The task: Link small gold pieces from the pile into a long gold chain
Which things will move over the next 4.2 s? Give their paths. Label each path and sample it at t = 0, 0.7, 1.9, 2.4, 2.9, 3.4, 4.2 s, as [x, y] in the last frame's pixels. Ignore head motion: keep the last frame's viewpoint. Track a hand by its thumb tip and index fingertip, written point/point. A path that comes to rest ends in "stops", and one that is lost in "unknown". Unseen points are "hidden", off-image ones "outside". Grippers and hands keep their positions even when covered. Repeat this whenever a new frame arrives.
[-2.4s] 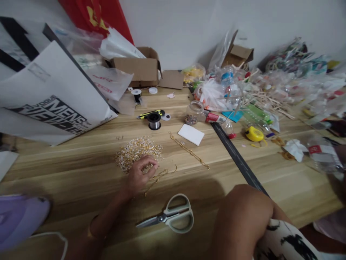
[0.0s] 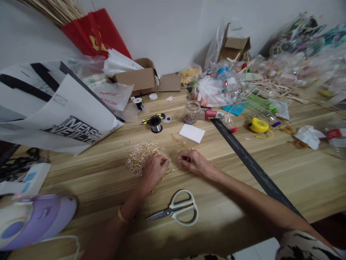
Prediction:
left hand: [169, 160]/[166, 164] [170, 158]/[169, 161] [163, 150]/[162, 154] [160, 150]/[161, 154] [162, 161]/[162, 163] [162, 159]/[165, 160] [165, 167]/[166, 168]
right hand: [182, 162]/[181, 164] [180, 160]/[178, 161] [170, 166]/[171, 167] [171, 163]/[173, 164] [171, 161]/[171, 164] [168, 171]/[166, 172] [170, 168]/[167, 167]

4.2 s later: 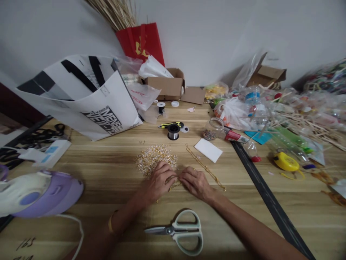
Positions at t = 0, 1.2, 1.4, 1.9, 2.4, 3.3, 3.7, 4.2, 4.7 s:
left hand: [177, 178]/[178, 179] [176, 174]/[176, 177] [175, 172]/[174, 174] [173, 167]/[172, 170] [173, 166]/[172, 170] [173, 167]/[172, 169] [172, 167]/[170, 170] [173, 165]/[172, 167] [169, 165]/[171, 164]

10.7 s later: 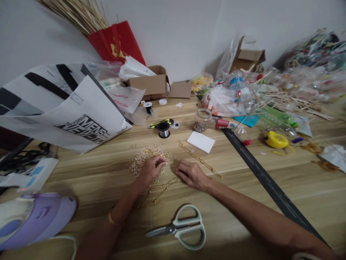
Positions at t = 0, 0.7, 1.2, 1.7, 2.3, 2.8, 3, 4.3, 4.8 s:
small gold bead: [166, 162] [164, 158] [162, 159] [163, 161] [163, 161] [171, 167] [171, 167] [173, 170] [174, 170]
left hand: [165, 163]/[166, 164] [165, 163]/[165, 159] [164, 162]/[163, 159] [163, 162]/[163, 161] [163, 162]/[165, 164] [173, 169]/[172, 167] [173, 170]/[171, 167] [173, 172]/[173, 172] [173, 173]/[173, 172]

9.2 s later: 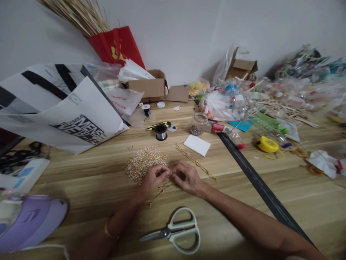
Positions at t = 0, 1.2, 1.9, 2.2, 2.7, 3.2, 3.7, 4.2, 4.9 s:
small gold bead: hidden hidden hidden [163, 160] [162, 166] [170, 170] stops
left hand: [170, 173]/[170, 175] [168, 163]/[168, 166] [164, 162]/[164, 166] [162, 160]/[162, 163] [164, 166]/[162, 166] [171, 172]/[170, 170] [171, 173]/[171, 171] [172, 174]/[172, 172] [172, 175]/[173, 173]
right hand: [173, 175]/[173, 175] [177, 168]/[175, 170] [177, 169]/[175, 171] [177, 169]/[175, 171] [176, 169]/[174, 172] [175, 171]/[175, 174] stops

